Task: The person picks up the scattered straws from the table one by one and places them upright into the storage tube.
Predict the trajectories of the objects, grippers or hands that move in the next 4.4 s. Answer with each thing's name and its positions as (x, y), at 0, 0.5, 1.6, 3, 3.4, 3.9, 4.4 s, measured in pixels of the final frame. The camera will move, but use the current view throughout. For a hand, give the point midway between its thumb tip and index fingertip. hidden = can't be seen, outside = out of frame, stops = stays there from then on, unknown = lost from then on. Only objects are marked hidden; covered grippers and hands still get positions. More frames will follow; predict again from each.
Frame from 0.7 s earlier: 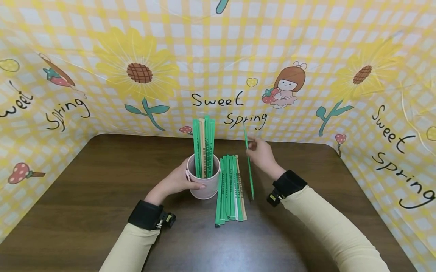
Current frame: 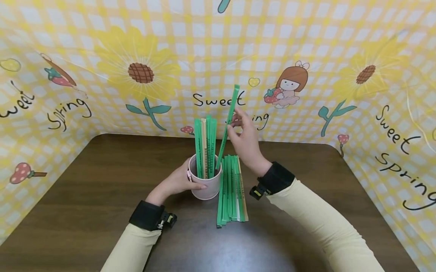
green wrapped straw: (227, 128) (219, 146) (216, 154) stops
brown wrapped straw: (243, 189) (243, 189) (243, 189) (244, 187) (244, 186) (247, 180) (248, 137)
right hand: (224, 117) (215, 137) (211, 146) (234, 175) (235, 175) (239, 170) (241, 128)

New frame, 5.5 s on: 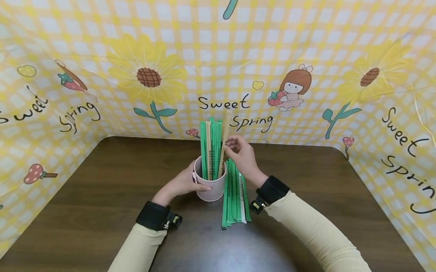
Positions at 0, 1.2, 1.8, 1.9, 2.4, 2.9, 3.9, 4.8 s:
green wrapped straw: (245, 190) (245, 190) (245, 190) (245, 190) (247, 189) (251, 187) (225, 134) (217, 154)
right hand: (219, 144) (223, 153) (238, 171) (237, 173) (236, 175) (241, 176) (221, 125) (213, 152)

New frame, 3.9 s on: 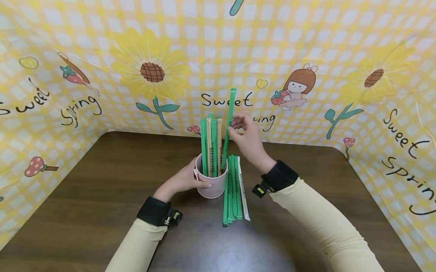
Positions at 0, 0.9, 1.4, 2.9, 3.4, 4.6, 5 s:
green wrapped straw: (228, 131) (220, 152) (220, 152) (220, 152) (220, 152) hidden hidden
white wrapped straw: (243, 188) (243, 188) (243, 189) (248, 126) (226, 143) (220, 152) (220, 152)
right hand: (224, 123) (215, 149) (235, 165) (243, 115) (221, 133) (231, 168) (233, 170)

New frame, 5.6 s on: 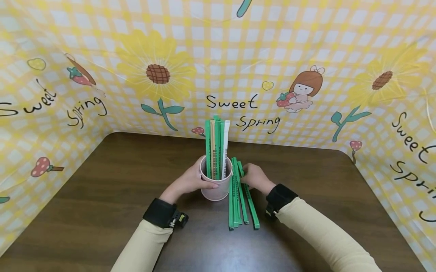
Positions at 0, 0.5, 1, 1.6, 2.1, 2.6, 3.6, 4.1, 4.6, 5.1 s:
green wrapped straw: (248, 194) (254, 143) (241, 123) (228, 150) (227, 155) stops
green wrapped straw: (241, 191) (241, 191) (241, 191) (241, 191) (241, 191) (241, 191) (246, 190) (250, 186) (248, 122) (234, 137)
right hand: (236, 175) (244, 126) (237, 112) (222, 142) (221, 148) (234, 158) (234, 171) (238, 171) (246, 108) (232, 122)

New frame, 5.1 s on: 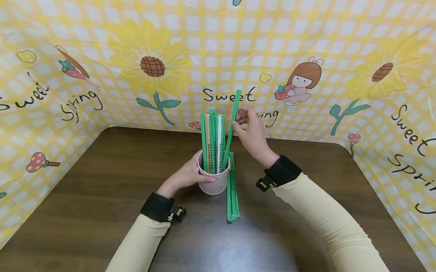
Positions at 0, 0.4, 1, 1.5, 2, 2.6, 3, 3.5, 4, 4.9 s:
green wrapped straw: (231, 131) (227, 140) (223, 148) (223, 149) (223, 149) (223, 149) (223, 149) (223, 149) (223, 149) hidden
green wrapped straw: (235, 186) (235, 186) (235, 186) (235, 186) (235, 186) (239, 186) (240, 185) (240, 182) (246, 113) (224, 149)
right hand: (229, 116) (224, 128) (219, 139) (226, 138) (229, 166) (228, 167) (231, 168) (231, 166) (242, 102) (219, 139)

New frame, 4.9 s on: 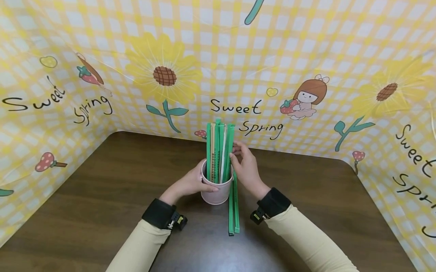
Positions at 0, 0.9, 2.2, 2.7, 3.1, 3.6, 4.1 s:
green wrapped straw: (236, 199) (236, 199) (242, 197) (252, 174) (256, 124) (238, 145) (232, 153)
right hand: (225, 148) (232, 152) (230, 178) (244, 150) (254, 111) (236, 132) (228, 143)

